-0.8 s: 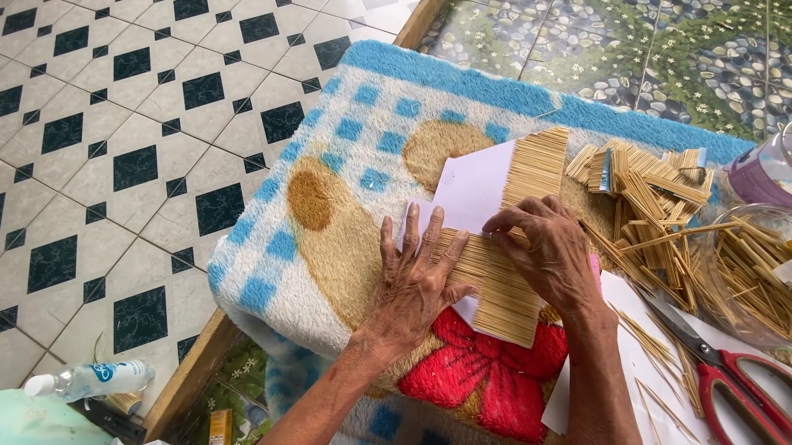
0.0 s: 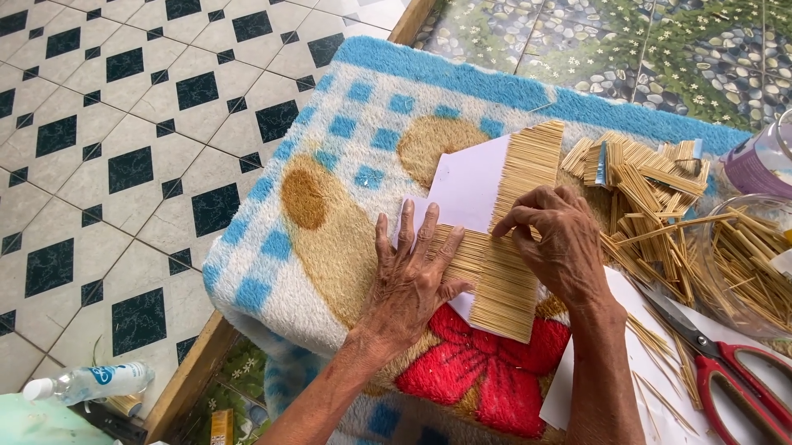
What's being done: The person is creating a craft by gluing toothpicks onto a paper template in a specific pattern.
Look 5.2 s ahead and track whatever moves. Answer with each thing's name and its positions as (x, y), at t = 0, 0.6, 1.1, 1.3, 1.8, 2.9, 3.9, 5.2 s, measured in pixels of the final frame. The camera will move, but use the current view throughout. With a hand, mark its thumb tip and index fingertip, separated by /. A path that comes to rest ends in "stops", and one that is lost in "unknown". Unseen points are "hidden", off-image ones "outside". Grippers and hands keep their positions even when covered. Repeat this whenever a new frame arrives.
thin wooden toothpick: hidden hidden hidden hidden hidden (544, 242) (462, 225) (463, 231)
right hand: (508, 229)/(501, 236) (513, 227)/(498, 231) (498, 236)/(490, 239) (499, 235)/(490, 236) (733, 255)/(734, 236) (548, 248)/(548, 238) (475, 228)/(472, 226) (486, 233)/(480, 233)

